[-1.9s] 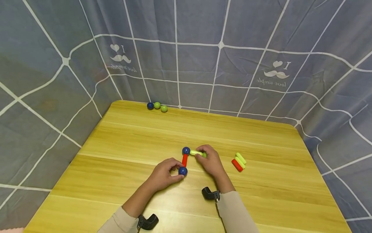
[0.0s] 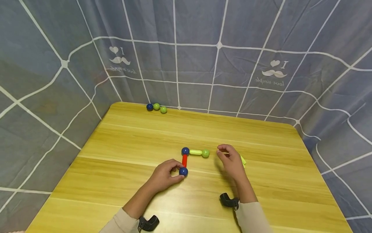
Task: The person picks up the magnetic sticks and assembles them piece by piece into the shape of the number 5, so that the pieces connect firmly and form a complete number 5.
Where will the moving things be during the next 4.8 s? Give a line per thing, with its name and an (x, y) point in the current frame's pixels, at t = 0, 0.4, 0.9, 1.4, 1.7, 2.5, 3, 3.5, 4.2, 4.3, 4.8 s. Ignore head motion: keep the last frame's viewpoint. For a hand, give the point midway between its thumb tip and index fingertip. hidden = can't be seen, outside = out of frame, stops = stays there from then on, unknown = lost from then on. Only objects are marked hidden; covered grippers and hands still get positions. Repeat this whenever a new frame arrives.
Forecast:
red magnetic stick: (237, 165) (237, 165) (235, 165) (230, 169) (227, 170) (201, 173) (196, 173) stops
right hand: (216, 150) (235, 162) (234, 168) (229, 172) (225, 172) (199, 174) (195, 175) (193, 175) (196, 172) (197, 170) (199, 167)

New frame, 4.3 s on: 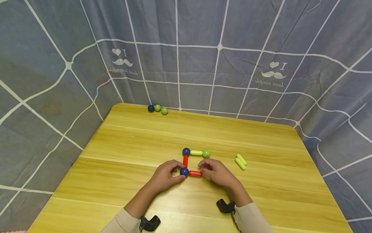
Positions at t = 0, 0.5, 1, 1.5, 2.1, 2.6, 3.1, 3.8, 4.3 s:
left hand: (183, 174) (183, 174) (183, 174) (183, 174) (183, 174) (183, 174) (181, 169) (169, 131) (165, 113)
right hand: (198, 170) (200, 167) (202, 162) (208, 153) (205, 154) stops

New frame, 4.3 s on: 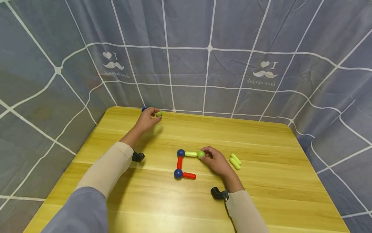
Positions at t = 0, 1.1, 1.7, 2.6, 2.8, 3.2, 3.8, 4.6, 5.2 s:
green magnetic ball: (159, 114) (159, 114) (161, 122) (178, 147) (183, 155) (198, 171) (200, 178) stops
left hand: (159, 115) (161, 114) (160, 120) (177, 147) (183, 156) (197, 172) (200, 179) stops

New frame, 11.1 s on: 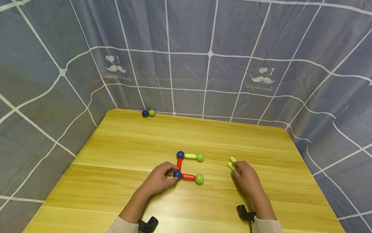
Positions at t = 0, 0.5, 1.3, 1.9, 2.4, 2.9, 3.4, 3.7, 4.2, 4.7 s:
blue magnetic ball: (177, 175) (177, 172) (179, 168) (182, 158) stops
red magnetic stick: (188, 177) (188, 175) (190, 169) (192, 159) stops
green magnetic ball: (199, 179) (199, 177) (200, 171) (202, 161) stops
yellow-green magnetic stick: (231, 166) (229, 170) (217, 169) (203, 173) (203, 170) stops
magnetic stick and ball assembly: (185, 157) (187, 156) (186, 151) (188, 143) stops
left hand: (176, 176) (176, 173) (178, 169) (180, 159) stops
right hand: (231, 168) (228, 172) (216, 169) (203, 171) (202, 169) (201, 168) (202, 168) (207, 162) (201, 157) (200, 158)

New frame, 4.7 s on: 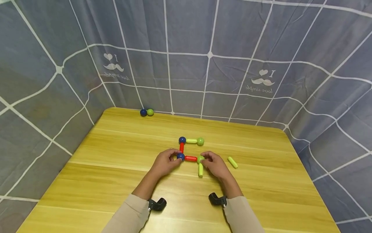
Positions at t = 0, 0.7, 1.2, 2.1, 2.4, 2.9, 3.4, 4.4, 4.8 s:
blue magnetic ball: (143, 113) (143, 113) (143, 113) (143, 113) (144, 113) (144, 113) (141, 118) (143, 130) (144, 140)
left hand: (179, 157) (162, 135) (149, 123) (142, 116) (141, 116) (141, 116) (139, 118) (141, 129) (144, 138)

